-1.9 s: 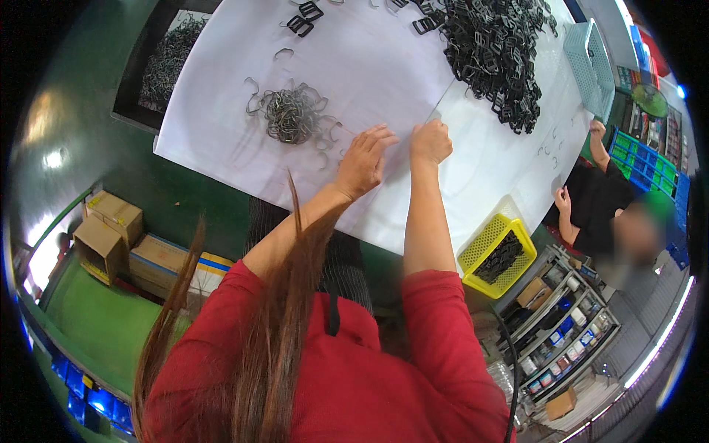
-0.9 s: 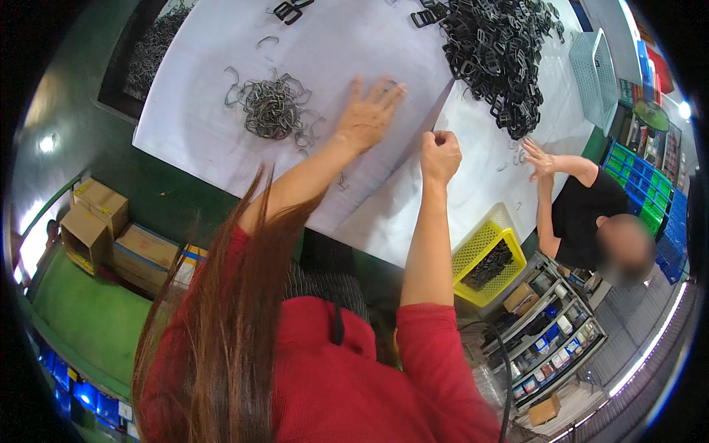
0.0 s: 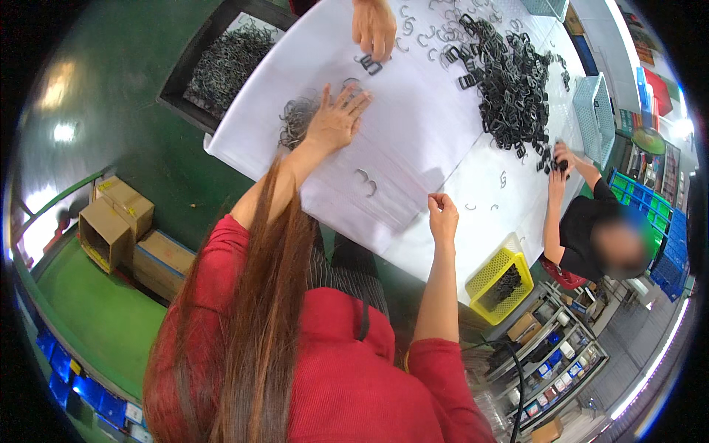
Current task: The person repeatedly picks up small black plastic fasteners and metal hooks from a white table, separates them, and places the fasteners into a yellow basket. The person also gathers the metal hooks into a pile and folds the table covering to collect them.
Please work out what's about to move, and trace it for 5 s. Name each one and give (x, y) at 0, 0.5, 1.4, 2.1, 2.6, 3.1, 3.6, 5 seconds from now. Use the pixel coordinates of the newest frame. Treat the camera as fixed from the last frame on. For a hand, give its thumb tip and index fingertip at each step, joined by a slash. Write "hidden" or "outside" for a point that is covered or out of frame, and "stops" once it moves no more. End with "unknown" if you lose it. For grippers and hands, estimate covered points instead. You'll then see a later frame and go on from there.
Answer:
white table cover sheet: (349, 127) (338, 116) (425, 117) stops
cluster of black buckles and hooks: hidden hidden (497, 123) (510, 137) (494, 175) (502, 198) stops
handful of black buckles: hidden hidden hidden hidden hidden (496, 215) (492, 214) (479, 233)
left hand: (356, 118)/(370, 96) (270, 62)/(281, 40) (297, 94)/(304, 69) (500, 124)/(503, 114) (461, 124)/(455, 115) (459, 112)/(450, 108) (442, 110)/(426, 115) (449, 176)/(448, 169)
right hand: (430, 199)/(430, 197) (394, 197)/(396, 196) (431, 210)/(437, 204) (470, 143)/(509, 134) (487, 178)/(488, 170) (492, 210)/(490, 206) (495, 213)/(492, 207) (483, 227)/(480, 220)

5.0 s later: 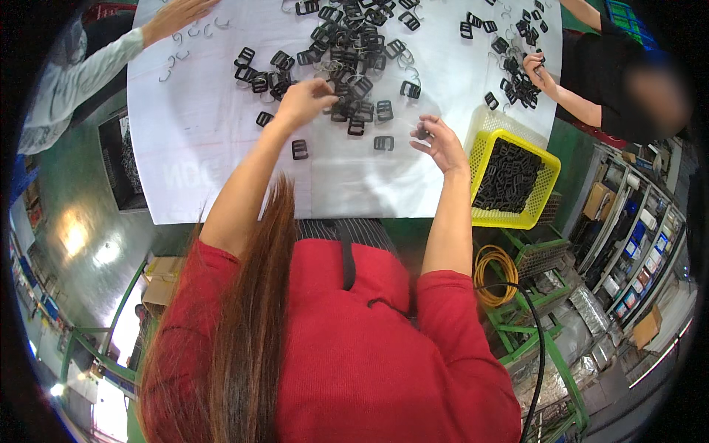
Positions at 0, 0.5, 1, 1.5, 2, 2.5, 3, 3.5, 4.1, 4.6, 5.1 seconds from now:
cluster of black buckles and hooks: (352, 100) (352, 100) (352, 100) (352, 100) (352, 100) (352, 100) (352, 100) (327, 88) (279, 93) stops
handful of black buckles: (423, 133) (406, 120) (396, 140) (399, 146) (402, 153) (418, 145) (497, 203) hidden hidden hidden hidden
handful of black buckles: hidden (329, 91) (310, 114) (349, 118) (383, 123) (396, 133) hidden hidden hidden hidden hidden
handful of black buckles: hidden hidden hidden hidden hidden hidden hidden hidden (355, 111) (332, 88) (315, 104)
left hand: (329, 99)/(326, 92) (347, 107)/(331, 101) (320, 103)/(322, 102) (380, 96)/(382, 81) (392, 125)/(382, 126) (401, 126)/(392, 127) (508, 173)/(500, 154) (344, 117)/(336, 97) (289, 92)/(279, 96) (265, 116)/(264, 109) (247, 107)/(252, 103)
right hand: (421, 123)/(419, 116) (394, 127)/(402, 119) (383, 143)/(398, 130) (378, 145)/(391, 135) (402, 141)/(400, 143) (428, 138)/(422, 135) (508, 186)/(510, 187) (354, 123)/(370, 109) (355, 110)/(373, 110) (330, 94)/(342, 82) (321, 110)/(322, 90)

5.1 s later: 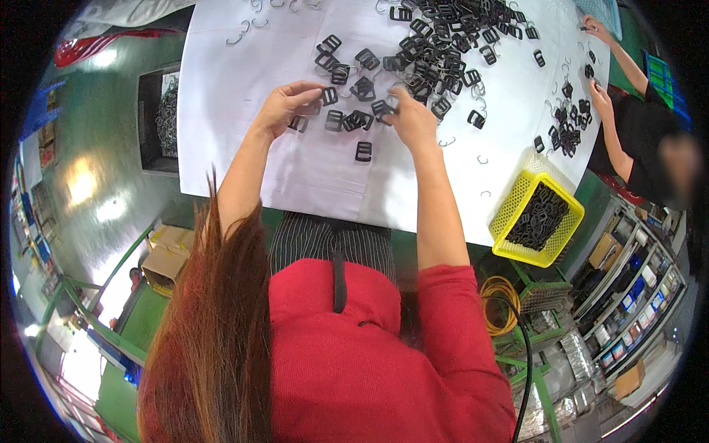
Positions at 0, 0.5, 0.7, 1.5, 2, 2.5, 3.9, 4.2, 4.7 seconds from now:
handful of black buckles: (383, 110) (357, 119) (354, 114) (360, 149) (384, 152) (467, 197) hidden hidden hidden
handful of black buckles: hidden hidden hidden hidden hidden hidden (391, 65) (372, 73) (433, 135)
handful of black buckles: hidden hidden hidden hidden hidden hidden (337, 80) (336, 97) (322, 91)
left hand: (319, 95)/(323, 93) (319, 82)/(318, 90) (338, 104)/(331, 105) (303, 89)/(314, 91) (366, 137)/(362, 127) (433, 178)/(423, 167) (336, 70)/(323, 67) (337, 96)/(328, 87) (339, 77)/(335, 80)
right hand: (388, 117)/(393, 98) (356, 128)/(370, 108) (353, 127)/(367, 110) (362, 155)/(371, 140) (356, 164)/(359, 154) (460, 203)/(473, 199) (386, 59)/(394, 63) (367, 69)/(378, 68) (418, 109)/(420, 116)

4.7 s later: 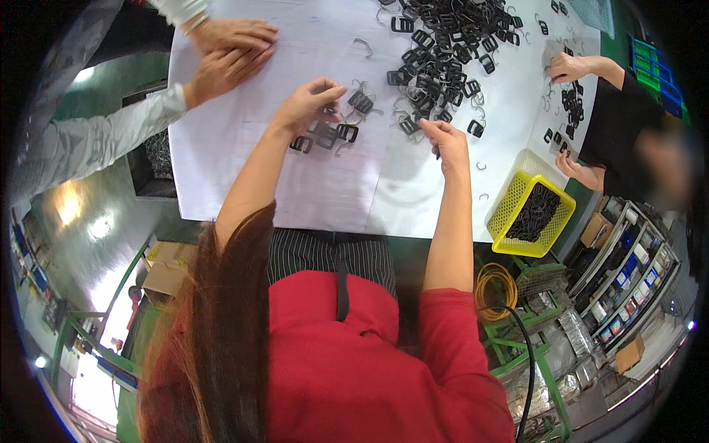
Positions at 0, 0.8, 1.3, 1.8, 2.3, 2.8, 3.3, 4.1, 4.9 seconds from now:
handful of black buckles: (436, 147) (346, 129) (358, 138) (364, 141) (394, 177) (496, 204) (537, 196) hidden hidden
handful of black buckles: (327, 109) (309, 100) (285, 139) (281, 141) (317, 118) (409, 137) (480, 131) hidden hidden
cluster of black buckles and hooks: hidden hidden hidden hidden hidden hidden (435, 96) (450, 132) (441, 139)
left hand: (344, 94)/(339, 96) (318, 97)/(319, 97) (287, 119)/(289, 120) (294, 145)/(293, 138) (313, 122)/(302, 115) (420, 148)/(408, 147) (488, 143)/(486, 125) (435, 101)/(428, 101) (385, 29)/(384, 32)
right hand: (421, 122)/(423, 128) (350, 131)/(351, 121) (349, 140)/(356, 129) (363, 141)/(369, 140) (396, 175)/(398, 174) (497, 204)/(495, 202) (527, 193)/(543, 187) (467, 133)/(464, 122) (504, 88)/(493, 84)

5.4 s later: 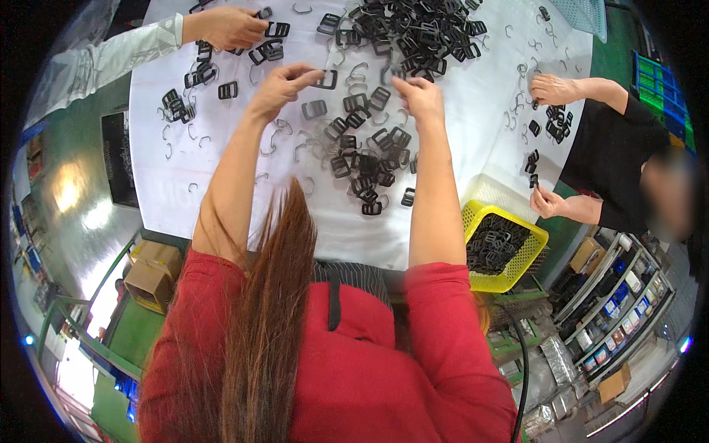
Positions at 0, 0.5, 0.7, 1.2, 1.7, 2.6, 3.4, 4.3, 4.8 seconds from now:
handful of black buckles: (401, 78) (427, 133) (385, 94) (392, 75) (322, 111) hidden hidden hidden hidden
handful of black buckles: hidden hidden hidden hidden hidden hidden hidden (343, 157) (322, 128)
left hand: (319, 74)/(319, 77) (359, 112)/(347, 94) (359, 117)/(355, 99) (358, 119)/(358, 105) (310, 172)/(310, 170) (425, 160)/(433, 143) (381, 137)/(369, 125) (361, 171)/(355, 166) (329, 128)/(320, 119)
right hand: (395, 79)/(402, 84) (428, 113)/(425, 111) (378, 99)/(395, 95) (385, 80)/(401, 67) (326, 115)/(327, 96) (483, 213)/(493, 207) (441, 193)/(436, 192) (377, 131)/(380, 126) (374, 111)/(386, 112)

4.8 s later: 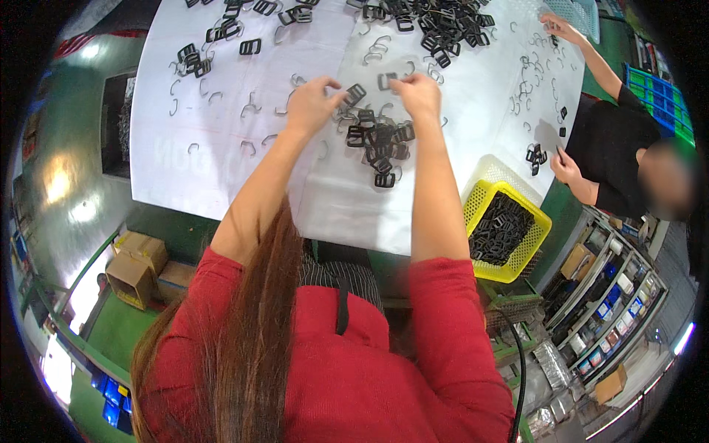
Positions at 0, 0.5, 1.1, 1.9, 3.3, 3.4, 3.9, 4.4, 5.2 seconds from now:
handful of black buckles: (336, 97) (313, 97) (345, 130) hidden (328, 97) (324, 107) (334, 129) (311, 136) (365, 132)
black plastic buckle: hidden hidden hidden hidden (412, 142) (412, 142) (397, 147) (407, 152) (424, 184)
left hand: (344, 97)/(334, 89) (334, 90)/(337, 93) (342, 137)/(335, 125) (339, 128)/(340, 113) (332, 95)/(330, 92) (326, 91)/(328, 98) (340, 135)/(322, 123) (317, 112)/(326, 116) (371, 143)/(361, 123)
right hand: (389, 84)/(399, 87) (368, 119)/(378, 118) (374, 136)/(387, 124) (382, 168)/(395, 161) (418, 146)/(422, 143) (422, 144)/(424, 144) (406, 149)/(424, 149) (412, 156)/(418, 156) (433, 185)/(434, 187)

